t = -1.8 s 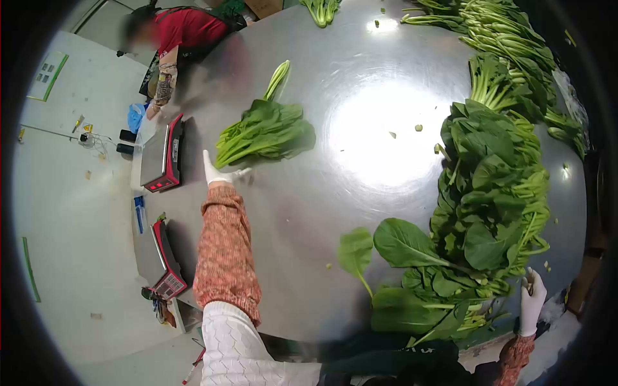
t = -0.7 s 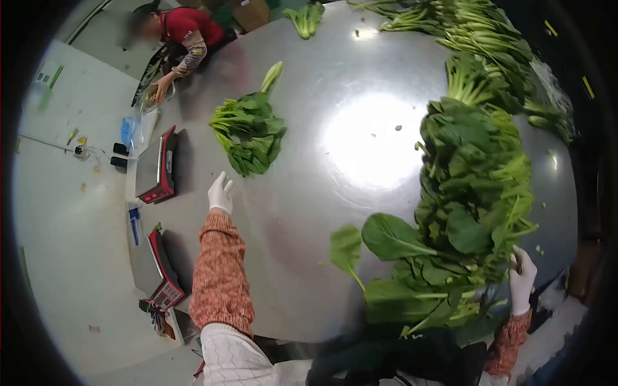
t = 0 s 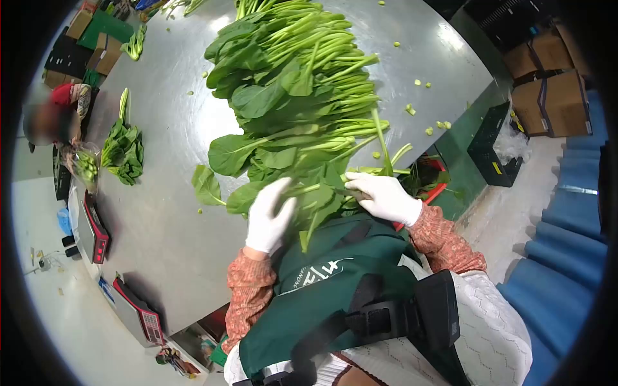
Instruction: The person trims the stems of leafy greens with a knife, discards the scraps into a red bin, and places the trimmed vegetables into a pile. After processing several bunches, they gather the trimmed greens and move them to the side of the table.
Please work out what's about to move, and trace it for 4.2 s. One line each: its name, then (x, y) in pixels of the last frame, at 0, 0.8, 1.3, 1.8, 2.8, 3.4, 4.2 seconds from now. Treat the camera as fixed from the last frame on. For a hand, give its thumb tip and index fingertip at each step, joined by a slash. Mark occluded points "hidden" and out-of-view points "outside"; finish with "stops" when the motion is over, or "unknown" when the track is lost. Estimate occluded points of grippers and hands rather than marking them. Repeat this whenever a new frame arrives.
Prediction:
bunch of leafy greens: (304, 196) (302, 163) (295, 196) (300, 206) (229, 219) (286, 205) (312, 209)
orange-handled knife: hidden hidden hidden (337, 190) (415, 138) (395, 158) (368, 187)
left hand: (292, 201)/(287, 181) (317, 209)/(316, 194) (307, 193)/(302, 179) (306, 204)/(300, 188) (241, 202)/(236, 198) (316, 204)/(318, 176) (332, 215)/(335, 188)
right hand: (360, 199)/(350, 185) (347, 162)/(350, 151) (341, 186)/(325, 156) (313, 202)/(322, 191) (395, 142)/(393, 125) (386, 147)/(378, 133) (345, 209)/(333, 188)

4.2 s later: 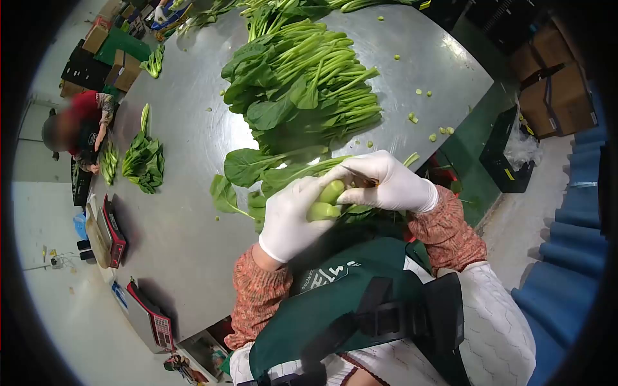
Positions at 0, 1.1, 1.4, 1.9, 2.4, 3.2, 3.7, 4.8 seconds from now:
bunch of leafy greens: (314, 201) (232, 199) (257, 181) (268, 201) (275, 197) (296, 233) (193, 243) (218, 227)
orange-handled knife: (363, 180) hidden hidden (286, 172) (311, 174) (338, 214) (397, 143) (363, 58)
left hand: (333, 210)/(335, 183) (177, 206)/(178, 181) (207, 190)/(210, 180) (278, 191)/(267, 178) (302, 207)/(285, 191) (312, 248)/(300, 230) (136, 239)/(138, 227) (164, 213)/(167, 213)
right hand: (343, 201)/(332, 182) (329, 173)/(322, 166) (342, 112)/(342, 94) (271, 179)/(266, 162) (289, 194)/(283, 176) (331, 232)/(329, 223) (359, 151)/(354, 129) (358, 61)/(357, 47)

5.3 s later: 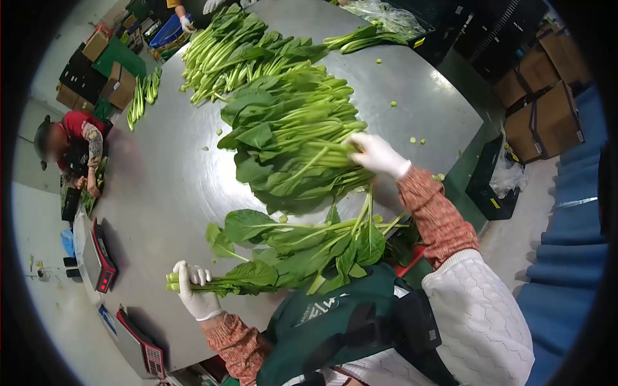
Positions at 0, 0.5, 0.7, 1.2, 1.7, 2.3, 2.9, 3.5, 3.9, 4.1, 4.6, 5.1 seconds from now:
bunch of leafy greens: (227, 281) (233, 296) (269, 261) (290, 265) (310, 275) (210, 275) (242, 265) (242, 277) (246, 280) (240, 285) (273, 277) (276, 265)
orange-handled knife: (355, 147) (389, 203) (357, 231) (343, 252) (351, 255) (377, 162) (379, 145) (389, 185) (374, 173) (366, 167) (363, 213) (329, 234)
left hand: (181, 266)/(182, 263) (246, 267)/(239, 261) (317, 263)/(326, 234) (315, 267)/(311, 249) (321, 283)/(318, 265) (223, 263)/(210, 257) (263, 251)/(249, 251) (261, 261)/(247, 260) (265, 265)/(252, 263) (259, 269)/(246, 270) (312, 268)/(313, 252) (297, 256)/(293, 240)
right hand: (350, 156)/(347, 144) (358, 217)/(350, 215) (334, 234)/(331, 246) (339, 245)/(325, 226) (332, 275)/(315, 259) (354, 162)/(360, 169) (367, 138)/(374, 139) (380, 193)/(383, 196) (363, 168)/(364, 159) (354, 170)/(359, 160) (334, 223)/(334, 212) (334, 239)/(318, 223)

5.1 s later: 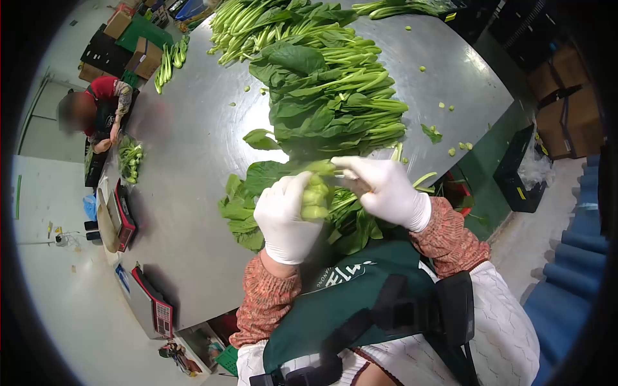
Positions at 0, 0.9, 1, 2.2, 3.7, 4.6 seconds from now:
bunch of leafy greens: (290, 203) (215, 233) (217, 234) (238, 232) (291, 209) (289, 203)
orange-handled knife: (348, 175) (297, 230) (354, 229) (422, 94) (354, 158) (354, 154)
left hand: (313, 196)/(309, 175) (204, 224)/(191, 208) (199, 229)/(187, 215) (209, 224)/(194, 208) (314, 207)/(301, 184) (303, 192)/(292, 172)
right hand: (354, 182)/(337, 161) (285, 311)/(236, 284) (291, 303)/(244, 278) (399, 89)/(395, 91) (329, 182)/(314, 158) (324, 163)/(322, 165)

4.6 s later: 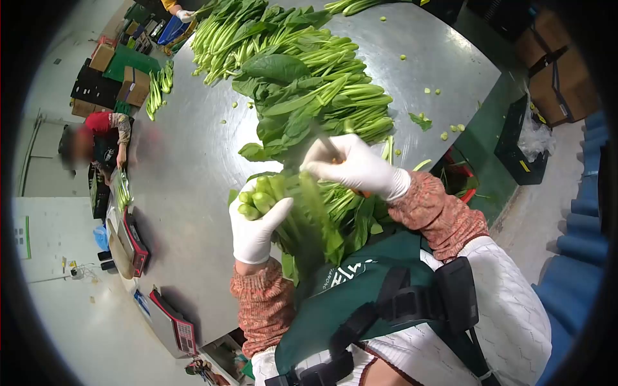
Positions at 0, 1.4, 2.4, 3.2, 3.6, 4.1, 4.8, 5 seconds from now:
bunch of leafy greens: (280, 212) (237, 222) (284, 227) (267, 227) (245, 224) (258, 222) (207, 223) (204, 215)
orange-handled knife: (336, 156) (428, 69) hidden hidden hidden hidden (348, 130) (377, 122)
left hand: (291, 200)/(280, 182) (248, 208)/(236, 193) (293, 235)/(286, 221) (282, 235)/(272, 218) (252, 215)/(242, 196) (269, 218)/(257, 204) (149, 219)/(138, 200) (149, 213)/(147, 205)
right hand: (307, 169)/(306, 171) (392, 70)/(391, 62) (334, 167)/(315, 159) (285, 192)/(271, 172) (291, 170)/(290, 158) (289, 168)/(288, 156) (324, 138)/(314, 131) (359, 117)/(352, 118)

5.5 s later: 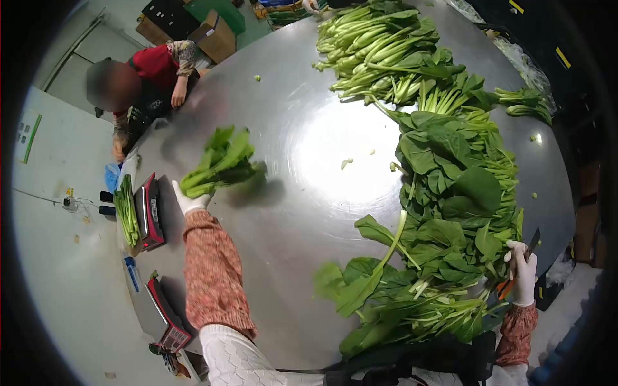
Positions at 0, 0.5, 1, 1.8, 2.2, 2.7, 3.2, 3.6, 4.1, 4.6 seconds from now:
small bunch of leafy greens: hidden hidden hidden hidden (475, 273) (500, 340) (477, 343) (472, 350) (442, 362) (470, 380)
orange-handled knife: (521, 262) (532, 265) (526, 273) (518, 284) (521, 303) (522, 335) (506, 339) (494, 341) (508, 288) (527, 320)
left hand: (174, 178)/(190, 175) (238, 226)/(236, 222) (453, 339)/(473, 311) (425, 345)/(437, 335) (474, 330)/(491, 314) (488, 354)/(516, 346) (478, 348)/(485, 337) (462, 347)/(482, 333) (449, 350)/(452, 349) (483, 354)/(505, 349)
right hand: (518, 245)/(510, 246) (522, 258)/(521, 246) (512, 249)/(515, 233) (515, 286)/(517, 274) (493, 291)/(493, 275) (508, 337)/(518, 323) (492, 322)/(503, 305) (481, 350)/(479, 343) (494, 285)/(497, 272) (508, 344)/(513, 324)

